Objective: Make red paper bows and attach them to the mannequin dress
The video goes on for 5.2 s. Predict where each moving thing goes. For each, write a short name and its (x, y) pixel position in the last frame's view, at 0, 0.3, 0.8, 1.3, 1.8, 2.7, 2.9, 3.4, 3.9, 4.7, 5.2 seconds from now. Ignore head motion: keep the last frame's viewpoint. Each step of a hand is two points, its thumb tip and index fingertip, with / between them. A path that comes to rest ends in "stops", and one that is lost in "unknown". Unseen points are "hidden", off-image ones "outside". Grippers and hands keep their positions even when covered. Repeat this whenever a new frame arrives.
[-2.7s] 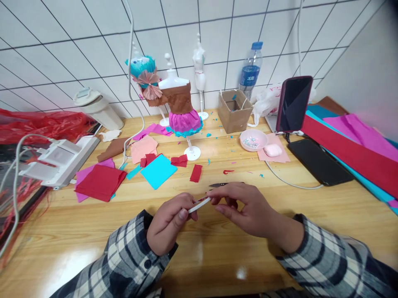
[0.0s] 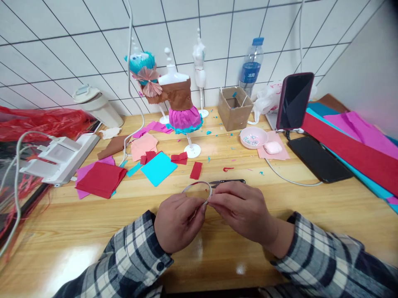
thin white tape roll: (197, 195) (197, 196) (162, 168) (163, 176) stops
left hand: (203, 206)/(205, 206) (202, 206)/(203, 214) (167, 181)/(172, 177) (176, 181)/(174, 180) (207, 194)/(207, 201) (205, 192)/(210, 196) (208, 197)/(212, 198) (205, 196)/(212, 195) (206, 197)/(209, 198) (205, 193)/(206, 199) (203, 194)/(205, 200)
right hand: (215, 204)/(209, 202) (213, 208)/(208, 208) (214, 202)/(210, 203) (216, 192)/(215, 196) (212, 194)/(213, 196) (212, 192)/(206, 190) (213, 192)/(209, 192) (213, 195)/(207, 192) (212, 191)/(209, 195) (210, 193)/(206, 193) (208, 194)/(204, 193)

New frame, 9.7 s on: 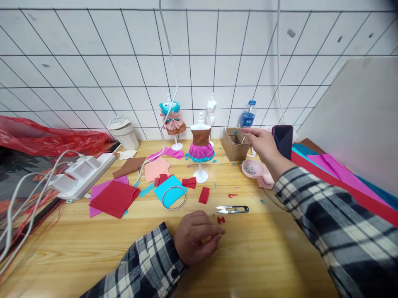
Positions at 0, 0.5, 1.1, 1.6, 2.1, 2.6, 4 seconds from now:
left hand: (218, 234)/(227, 236) (219, 232)/(227, 232) (216, 225)/(226, 225) (214, 223)/(225, 221) (217, 224)/(226, 224) (219, 226)/(227, 226) (221, 221)/(226, 219)
right hand: (247, 135)/(242, 131) (243, 138)/(240, 136) (243, 135)/(240, 127) (223, 212)/(216, 212) (221, 215)/(224, 219) (222, 220)/(223, 222) (223, 211)/(226, 218)

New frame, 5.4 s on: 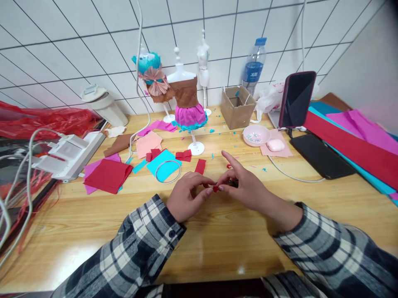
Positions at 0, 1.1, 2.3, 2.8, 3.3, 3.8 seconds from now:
left hand: (214, 189)/(215, 188) (213, 188)/(209, 192) (209, 187)/(207, 190) (212, 191)/(209, 194) (212, 192)/(209, 196) (213, 193)/(214, 195)
right hand: (222, 188)/(223, 151) (218, 188)/(214, 188) (220, 189)/(209, 186) (223, 182)/(215, 179) (216, 192)/(213, 188) (218, 192)/(219, 187)

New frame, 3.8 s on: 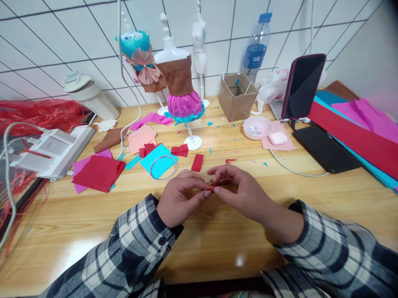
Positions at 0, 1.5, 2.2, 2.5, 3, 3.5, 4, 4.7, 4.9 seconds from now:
small red paper bow: (212, 188) (209, 184) (209, 181) (209, 184) (207, 188) (209, 187) (206, 181) stops
left hand: (210, 192)/(211, 193) (206, 184)/(206, 179) (206, 185)/(205, 184) (206, 187)/(204, 190) (208, 191)/(207, 195) (206, 190)/(202, 194) (210, 185)/(206, 185) (211, 186)/(204, 191) (210, 186)/(204, 189)
right hand: (216, 190)/(217, 185) (214, 187)/(215, 188) (211, 184)/(213, 185) (213, 185)/(210, 177) (210, 189)/(209, 183) (212, 189)/(213, 191) (212, 184)/(211, 186) (211, 186)/(213, 190) (210, 187)/(209, 187)

